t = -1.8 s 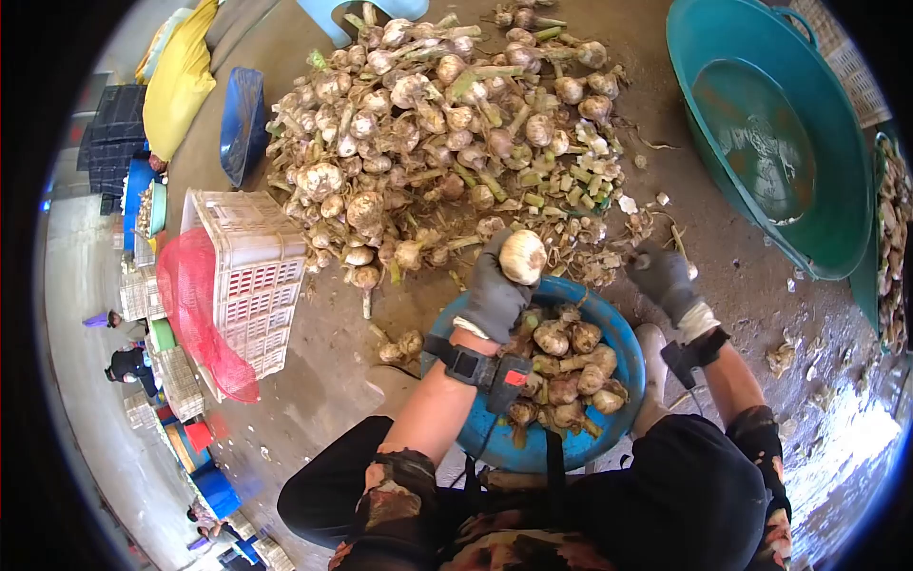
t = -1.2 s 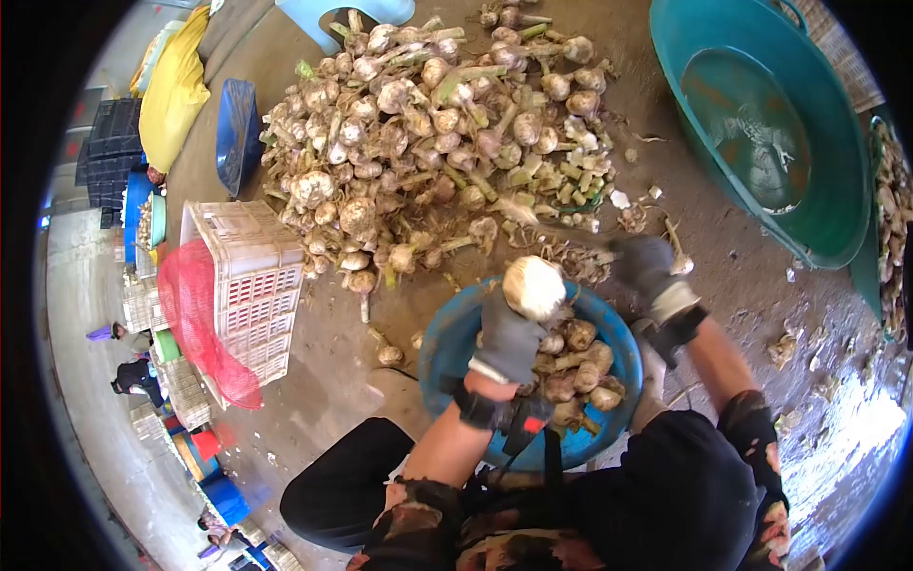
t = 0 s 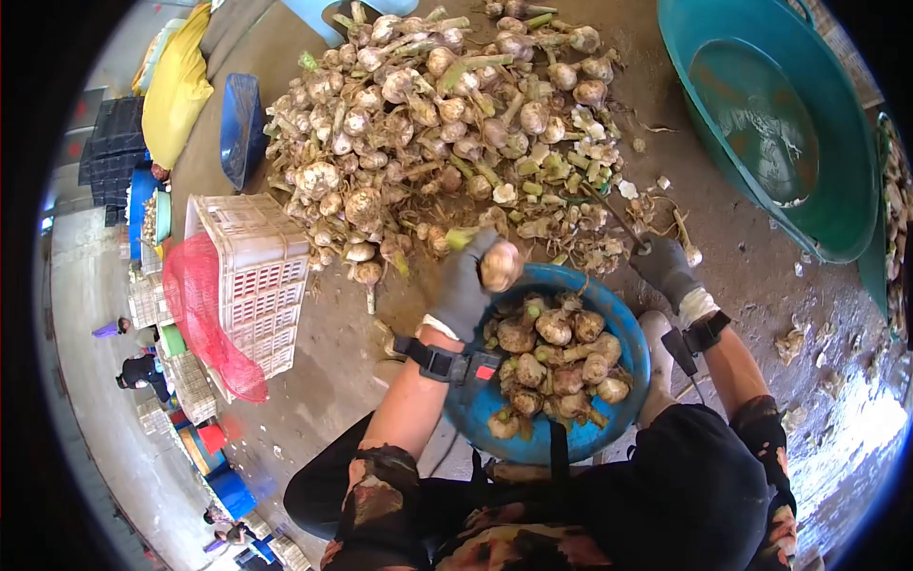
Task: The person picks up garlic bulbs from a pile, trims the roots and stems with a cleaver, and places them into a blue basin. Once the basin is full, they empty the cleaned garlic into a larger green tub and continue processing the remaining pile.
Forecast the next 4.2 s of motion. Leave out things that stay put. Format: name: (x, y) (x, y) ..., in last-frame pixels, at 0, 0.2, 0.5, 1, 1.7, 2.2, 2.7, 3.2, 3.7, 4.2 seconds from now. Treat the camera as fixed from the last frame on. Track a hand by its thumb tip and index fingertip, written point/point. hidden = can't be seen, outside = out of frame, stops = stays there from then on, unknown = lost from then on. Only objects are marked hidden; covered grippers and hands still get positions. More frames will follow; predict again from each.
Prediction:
metal cleaver: (613, 218) (531, 270) (523, 275) (624, 240) (517, 246) (525, 287) (595, 224) (619, 243) (609, 238) (530, 283)
garlic bulb with green stem: (499, 266) (507, 241) (516, 248) (569, 376) (542, 372) stops
garlic bulb: (438, 241) (438, 241) (438, 241) (438, 241) (489, 245) (519, 247) (517, 290) (576, 316) hidden hidden
garlic bulb: (492, 220) (492, 220) (492, 220) (492, 220) (492, 220) (492, 220) (492, 220) (498, 220) (520, 265) (529, 245)
left hand: (494, 236)/(509, 239) (506, 246)/(519, 230) (498, 242)/(525, 231) (533, 304)/(533, 287) (524, 260)/(524, 256) (523, 257)/(519, 241) (539, 290)/(546, 276) (497, 232)/(503, 213) (525, 240)/(537, 250) (531, 263)/(537, 262)
right hand: (631, 261)/(633, 250) (589, 274)/(589, 256) (573, 286)/(574, 265) (637, 265)/(640, 252) (582, 263)/(579, 247) (584, 287)/(580, 266) (630, 257)/(629, 244) (634, 269)/(641, 258) (623, 260)/(623, 250) (582, 287)/(581, 268)

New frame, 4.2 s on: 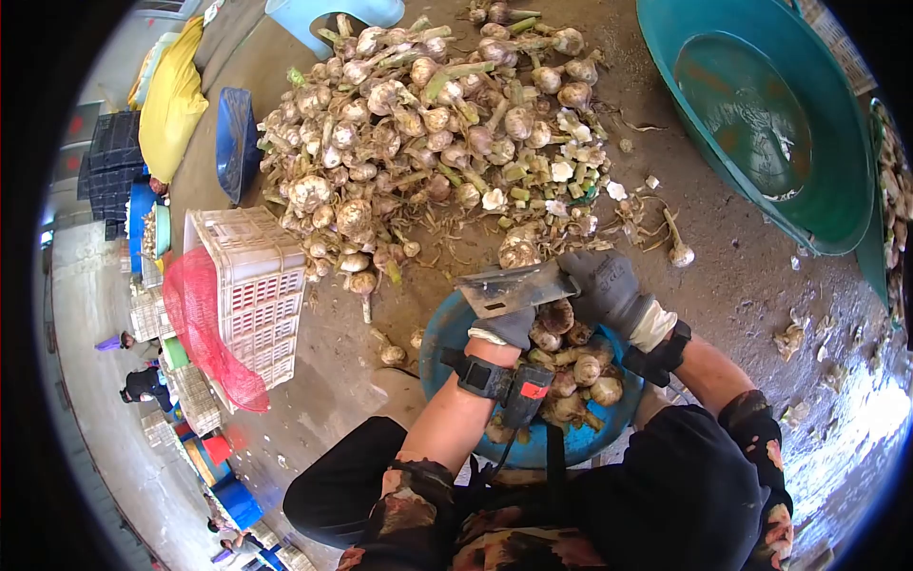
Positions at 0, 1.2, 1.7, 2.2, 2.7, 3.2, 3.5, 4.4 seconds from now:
metal cleaver: (516, 288) (580, 242) (595, 246) (520, 280) (622, 231) (621, 222) (529, 224) (537, 269)
garlic bulb: (441, 188) (475, 249) (502, 261) (517, 253) (491, 319) hidden hidden hidden
garlic bulb: (468, 196) (468, 196) (468, 196) (468, 196) (468, 196) (468, 206) (534, 254) (532, 237)
left hand: (519, 269)/(526, 267) (453, 220)/(472, 221) (505, 251)/(514, 252) (493, 261)/(515, 246) (514, 296)/(521, 301) (454, 190)/(461, 192) (516, 229)/(533, 225) (519, 262)/(528, 246)
right hand: (569, 291)/(567, 272) (598, 258)/(599, 242) (619, 264)/(616, 252) (564, 289)/(568, 264) (632, 248)/(630, 228) (628, 262)/(636, 252) (578, 249)/(578, 235) (579, 275)/(580, 254)

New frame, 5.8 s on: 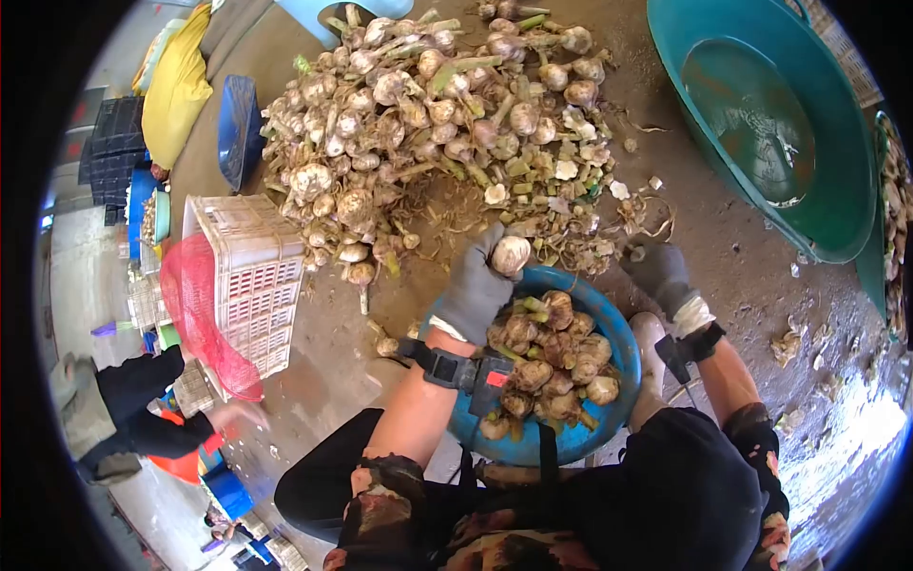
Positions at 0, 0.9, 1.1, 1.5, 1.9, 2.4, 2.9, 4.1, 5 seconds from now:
metal cleaver: (608, 243) (630, 217) (622, 230) (593, 220) (502, 240) (481, 293) (616, 225) hidden (510, 270)
white garlic bulb with long stem: (511, 256) (527, 377) (531, 373) (531, 373) (531, 373) hidden hidden hidden hidden
garlic bulb with thick green stem: (414, 332) (414, 332) (414, 332) (390, 286) (476, 289) (479, 256) (495, 372) hidden hidden
garlic bulb: hidden (387, 251) (387, 251) (387, 251) (387, 251) (387, 251) (387, 251) hidden (518, 241)
left hand: (516, 249)/(519, 235) (459, 328)/(463, 305) (413, 335)/(413, 310) (402, 287)/(393, 280) (478, 269)/(472, 259) (489, 273)/(494, 261) (467, 326)/(510, 325) (464, 229)/(450, 201) (515, 274)/(503, 235)
right hand: (618, 265)/(622, 250) (641, 252)/(647, 242) (633, 267)/(640, 258) (615, 262)/(621, 250) (556, 251)/(556, 235) (537, 290)/(531, 265) (629, 232)/(631, 223) (620, 274)/(624, 267) (567, 282)/(566, 260)

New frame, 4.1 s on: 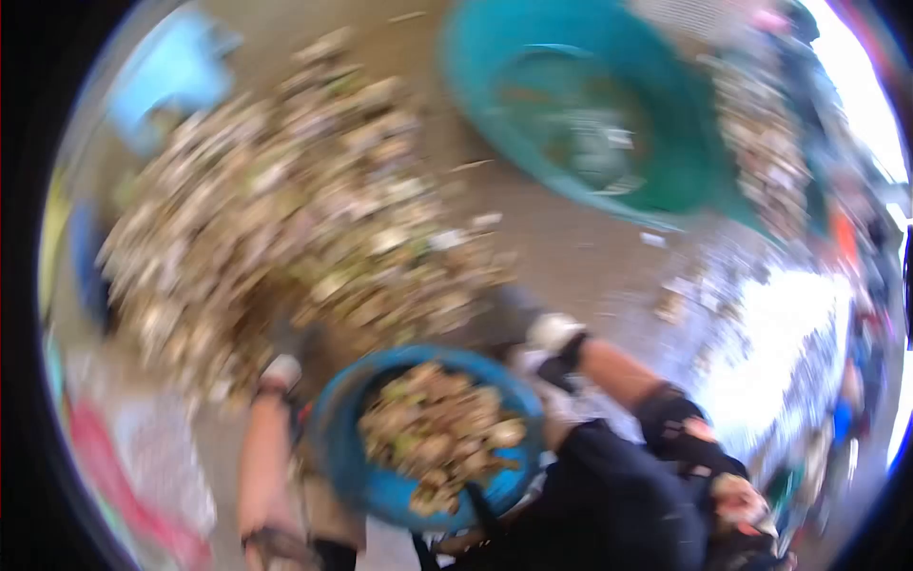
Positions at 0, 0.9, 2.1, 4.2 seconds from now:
metal cleaver: hidden (368, 367) (436, 283) (395, 319)
garlic bulb: hidden (254, 387) (243, 384) (370, 392)
left hand: (314, 327)/(293, 302) (374, 369)/(348, 335) (259, 382)/(242, 377) (390, 372)/(391, 358)
right hand: (479, 321)/(481, 313) (427, 359)/(417, 338) (474, 316)/(476, 309) (441, 330)/(430, 319)

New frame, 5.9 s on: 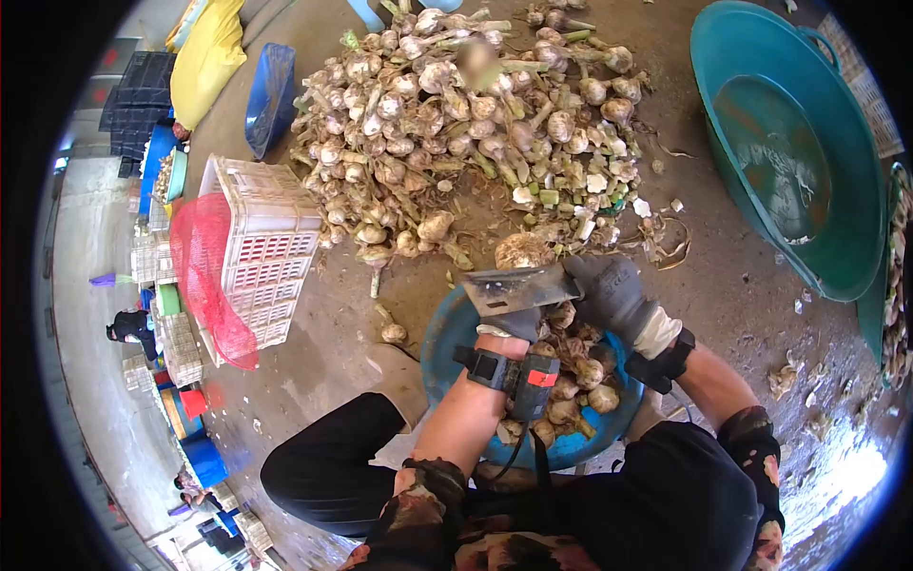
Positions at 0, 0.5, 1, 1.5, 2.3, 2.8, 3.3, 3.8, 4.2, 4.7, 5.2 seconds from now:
metal cleaver: (518, 288) (645, 235) (617, 241) (619, 251) (536, 276) (596, 242) (618, 232) (562, 249) (540, 261) (618, 182) (592, 226)
large garlic bulb: (524, 254) (534, 354) hidden hidden hidden hidden hidden hidden hidden hidden hidden
large white garlic bulb: (435, 227) (435, 227) (436, 227) (515, 276) (534, 244) (529, 282) (573, 425) stops
garlic bulb: hidden (370, 234) (370, 234) (370, 234) (370, 234) (370, 234) (370, 234) (515, 239) (530, 244) (605, 253) (567, 323)
left hand: (539, 264)/(535, 250) (527, 311)/(547, 296) (454, 242)/(441, 220) (516, 252)/(509, 245) (556, 275)/(550, 252) (540, 274)/(540, 253) (403, 249)/(392, 233) (524, 252)/(512, 235) (541, 281)/(537, 264) (587, 263)/(577, 227) (576, 307)/(576, 300)
right hand: (573, 295)/(571, 272) (658, 257)/(661, 249) (636, 281)/(641, 268) (633, 264)/(636, 255) (591, 282)/(590, 262) (639, 257)/(639, 245) (637, 271)/(644, 265) (579, 268)/(581, 251) (584, 273)/(583, 261) (613, 232)/(601, 239) (622, 257)/(624, 251)

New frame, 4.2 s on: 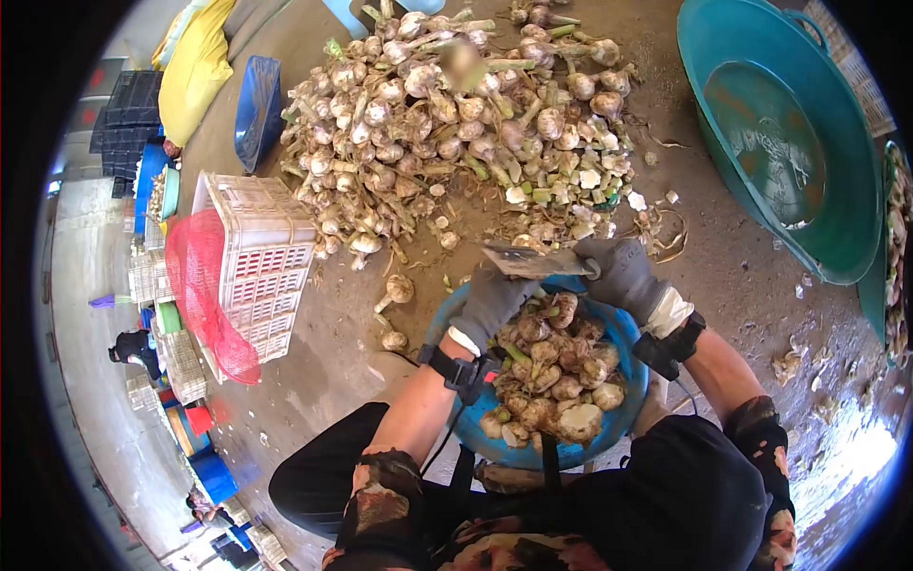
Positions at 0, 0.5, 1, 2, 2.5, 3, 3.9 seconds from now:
metal cleaver: (536, 261) (611, 178) (587, 223) (510, 249) (639, 193) (582, 181) (619, 228)
garlic bulb: (525, 246) (601, 251) (566, 325) hidden hidden hidden hidden
garlic bulb with long stem: (399, 290) (399, 290) (399, 290) (508, 225) (556, 262) (547, 257) (479, 379)
small garlic bulb: (394, 340) (394, 340) (394, 340) (394, 340) (394, 340) (394, 340) (397, 319)
left hand: (538, 282)/(534, 265) (584, 261)/(572, 225) (575, 307)/(575, 300) (518, 272)/(515, 253) (562, 292)/(562, 253) (521, 233)/(560, 229) (405, 314)/(407, 313)
right hand: (582, 272)/(580, 259) (609, 228)/(597, 236) (620, 252)/(621, 246) (560, 264)/(566, 251) (640, 246)/(639, 238) (585, 246)/(576, 233) (636, 269)/(635, 264)

